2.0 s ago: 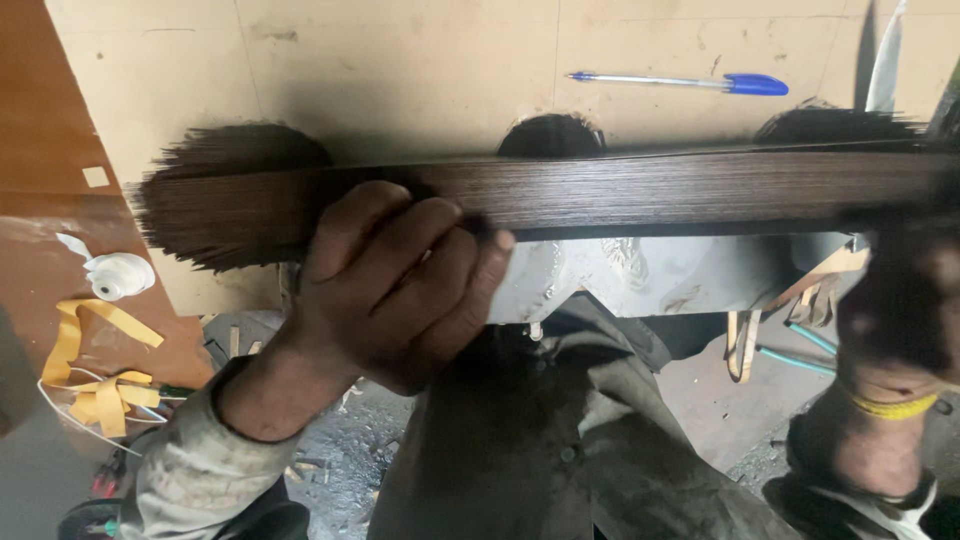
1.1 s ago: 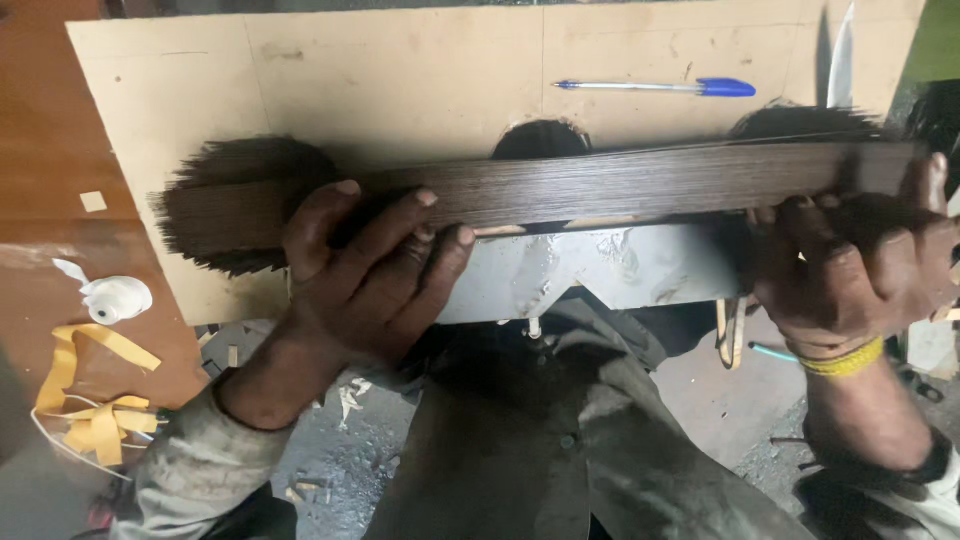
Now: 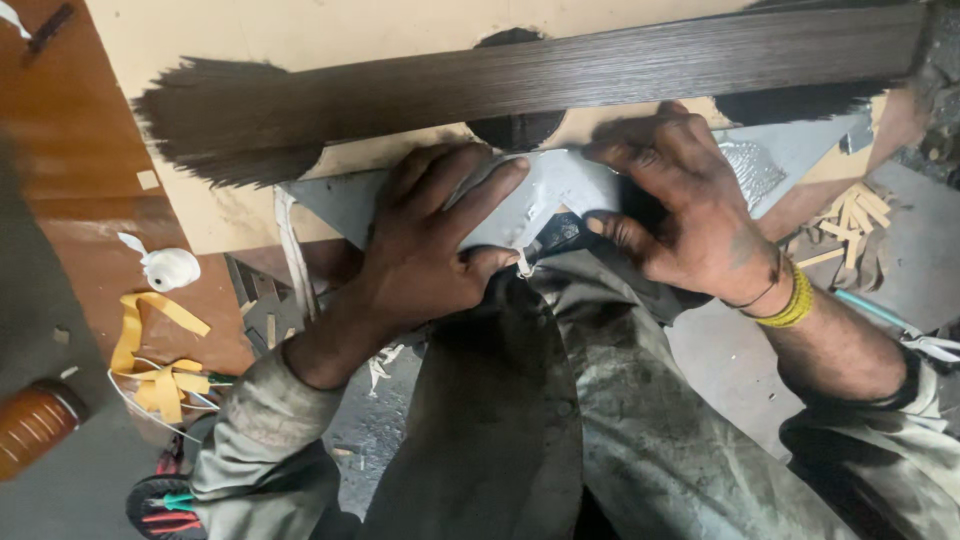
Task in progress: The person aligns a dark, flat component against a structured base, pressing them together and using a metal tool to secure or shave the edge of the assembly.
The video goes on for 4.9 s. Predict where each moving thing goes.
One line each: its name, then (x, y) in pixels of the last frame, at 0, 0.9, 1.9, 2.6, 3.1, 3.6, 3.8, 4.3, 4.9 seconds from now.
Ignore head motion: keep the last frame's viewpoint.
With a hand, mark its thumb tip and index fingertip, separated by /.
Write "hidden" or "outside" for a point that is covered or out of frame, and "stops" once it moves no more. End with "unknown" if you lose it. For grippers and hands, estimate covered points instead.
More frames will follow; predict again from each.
thin notched steel lamination sheet: (562, 183) (509, 239) (434, 216) (419, 198) (279, 150) (309, 148) (323, 149) (311, 150) (321, 152)
left hand: (509, 255)/(518, 168) (301, 276)/(282, 260) (281, 185)/(134, 170) (258, 178)/(91, 179) (265, 181)/(143, 155) (292, 198)/(212, 167) (291, 196)/(186, 160) (296, 188)/(155, 156) (303, 188)/(169, 156)
right hand: (593, 227)/(600, 153) (641, 250)/(656, 185) (468, 242)/(445, 224) (479, 215)/(457, 184) (432, 185)/(413, 130) (449, 189)/(430, 132) (469, 187)/(443, 123) (439, 173)/(388, 143) (424, 172)/(385, 141)

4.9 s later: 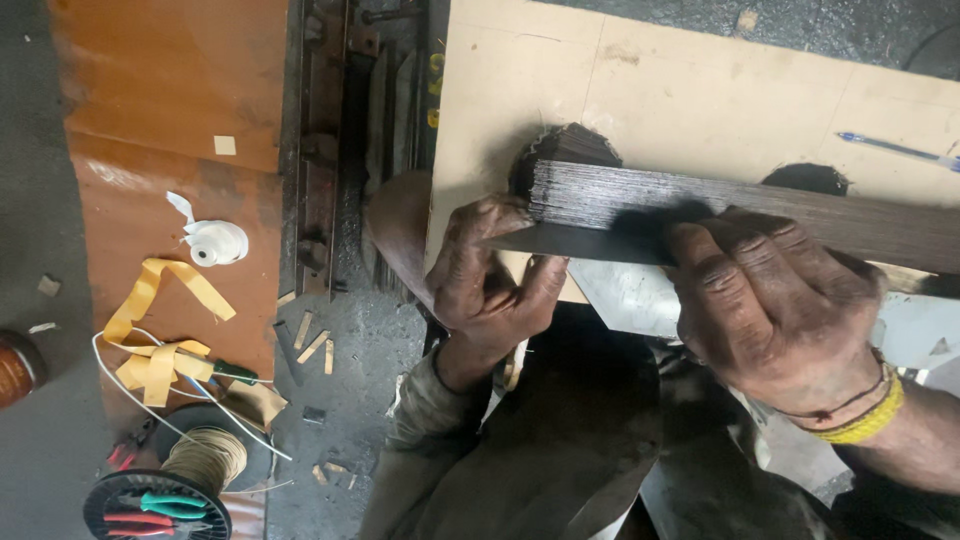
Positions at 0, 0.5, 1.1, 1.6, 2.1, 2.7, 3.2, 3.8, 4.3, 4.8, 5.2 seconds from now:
thin notched steel lamination sheet: (713, 255) (742, 256) (800, 276) (773, 268) (732, 283) (742, 283) (802, 270) (752, 276) (734, 286) hidden hidden
left hand: (558, 245)/(489, 199) (487, 260)/(504, 232) (456, 266)/(456, 243) (449, 266)/(428, 235) (390, 280)/(375, 256) (428, 265)/(413, 241) (458, 267)/(402, 230) (501, 263)/(485, 255) (528, 271)/(519, 259) (527, 255)/(534, 242) (543, 262)/(524, 253)
right hand: (698, 264)/(688, 234) (688, 268)/(708, 222) (870, 293)/(905, 285) (834, 284)/(861, 270) (752, 305)/(823, 269) (759, 305)/(848, 260) (860, 319)/(918, 292) (856, 316)/(879, 306) (847, 315)/(852, 305) (828, 308)/(846, 290) (847, 330)/(865, 308)

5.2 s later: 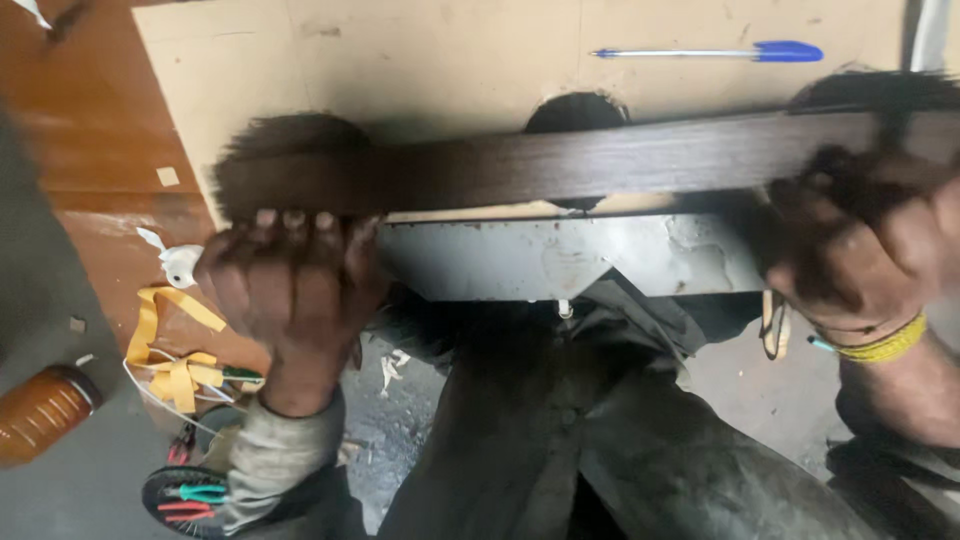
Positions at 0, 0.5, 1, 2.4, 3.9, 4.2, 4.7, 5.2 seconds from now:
thin notched steel lamination sheet: (603, 247) (593, 227) (597, 224) (664, 263) (690, 213) (699, 209) (712, 205) (717, 198)
left hand: (362, 229)/(323, 224) (561, 282)/(550, 225) (556, 266)/(543, 166) (686, 315)/(711, 268) (781, 205)/(781, 191) (803, 194)/(800, 177) (781, 201)/(773, 180) (809, 191)/(826, 160)
right hand: (779, 239)/(800, 207) (618, 277)/(625, 199) (618, 274)/(625, 204) (831, 176)/(882, 177) (836, 198)/(857, 205) (835, 201)/(868, 190) (835, 197)/(855, 200) (858, 205)/(888, 192)

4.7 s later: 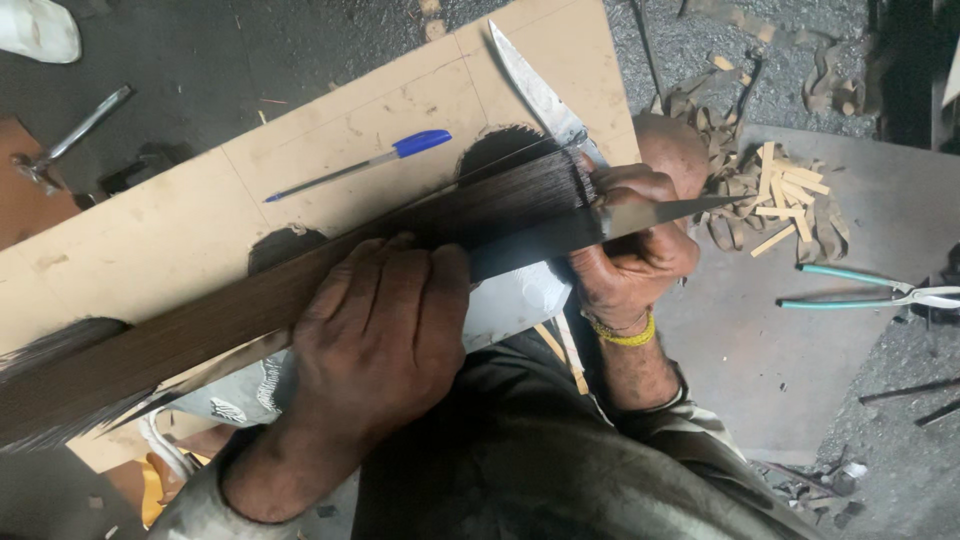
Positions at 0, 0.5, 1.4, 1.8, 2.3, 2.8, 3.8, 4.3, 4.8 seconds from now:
thin notched steel lamination sheet: (413, 285) (417, 276) (284, 300) (272, 310) (366, 305) (350, 298) (364, 305) hidden hidden
left hand: (451, 269)/(440, 253) (465, 255)/(458, 229) (228, 315)/(208, 315) (227, 324)/(208, 343) (252, 334)/(244, 362) (231, 325)/(233, 344) (215, 367)/(213, 368) (221, 362)/(202, 375) (237, 363)/(201, 373)
right hand: (562, 219)/(590, 211) (584, 218)/(606, 197) unknown

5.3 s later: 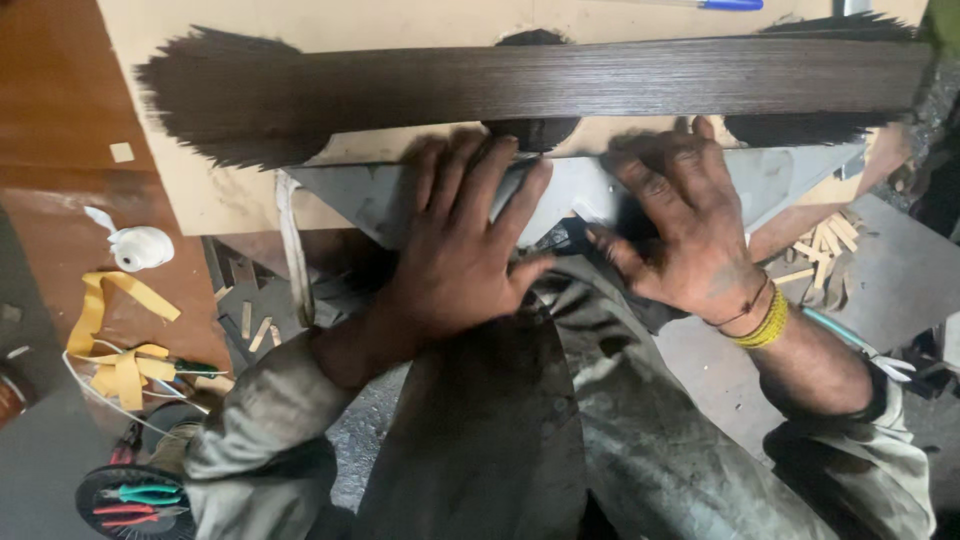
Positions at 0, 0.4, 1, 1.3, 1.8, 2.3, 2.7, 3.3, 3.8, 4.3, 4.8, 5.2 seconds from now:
thin notched steel lamination sheet: (570, 186) (582, 195) (487, 229) (429, 139) (347, 136) (360, 130) (364, 135) (395, 139) (569, 153) (600, 150) (588, 156) (585, 155)
left hand: (553, 264)/(544, 181) (551, 255)/(555, 167) (367, 269)/(323, 245) (283, 203)/(176, 180) (285, 167)/(155, 146) (298, 179)/(212, 141) (305, 182)/(224, 147) (322, 184)/(246, 142) (182, 202)/(202, 181) (205, 207)/(194, 186) (231, 203)/(209, 187) (238, 196)/(214, 182)
right hand: (596, 236)/(612, 168) (601, 246)/(623, 163) (602, 240)/(593, 212) (483, 188)/(484, 137) (477, 168)/(474, 115) (466, 185)/(457, 123) (478, 185)/(438, 122) (456, 157)/(409, 103) (696, 175)/(722, 163) (726, 174)/(729, 143) (630, 208)/(682, 150) (654, 196)/(693, 132)

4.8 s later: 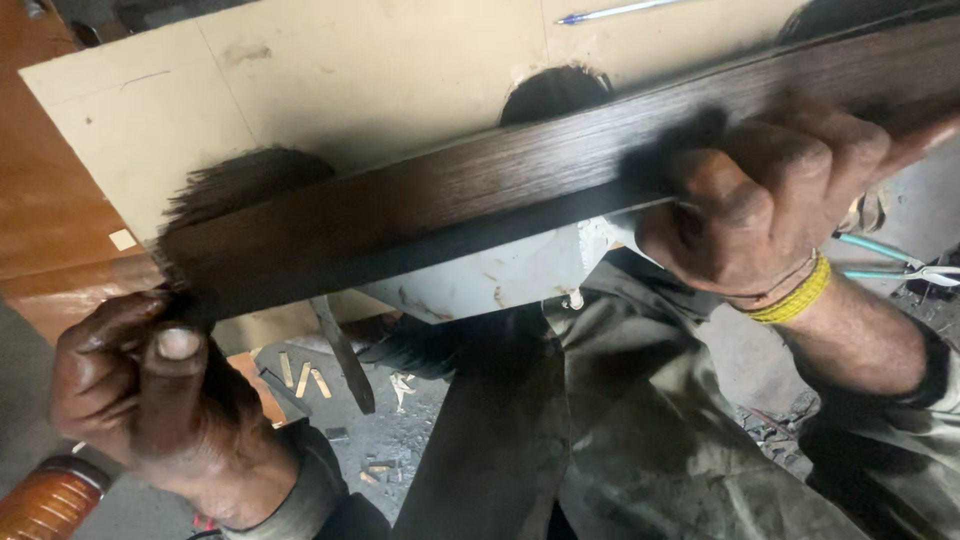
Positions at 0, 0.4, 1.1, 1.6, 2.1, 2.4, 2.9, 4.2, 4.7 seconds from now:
thin notched steel lamination sheet: (570, 210) (568, 212) (554, 207) (551, 232) hidden hidden hidden hidden hidden
thin notched steel lamination sheet: (600, 240) (600, 240) (600, 240) (600, 240) (600, 240) (600, 240) (589, 273) (576, 284) (611, 221)
left hand: (182, 326)/(153, 315) (185, 322)/(157, 311) (165, 300)/(50, 294) (221, 298)/(84, 285) (337, 265)/(320, 274) (357, 253)/(299, 283) (555, 323)/(539, 250) (646, 300)/(661, 270) (701, 231)/(698, 207)
right hand: (631, 221)/(684, 153) (658, 198)/(695, 133) (710, 264)/(741, 193) (757, 263)/(762, 209) (777, 172)/(782, 162) (766, 208)/(784, 202) (620, 325)/(626, 245) (846, 163)/(888, 155) (847, 170)/(874, 161)

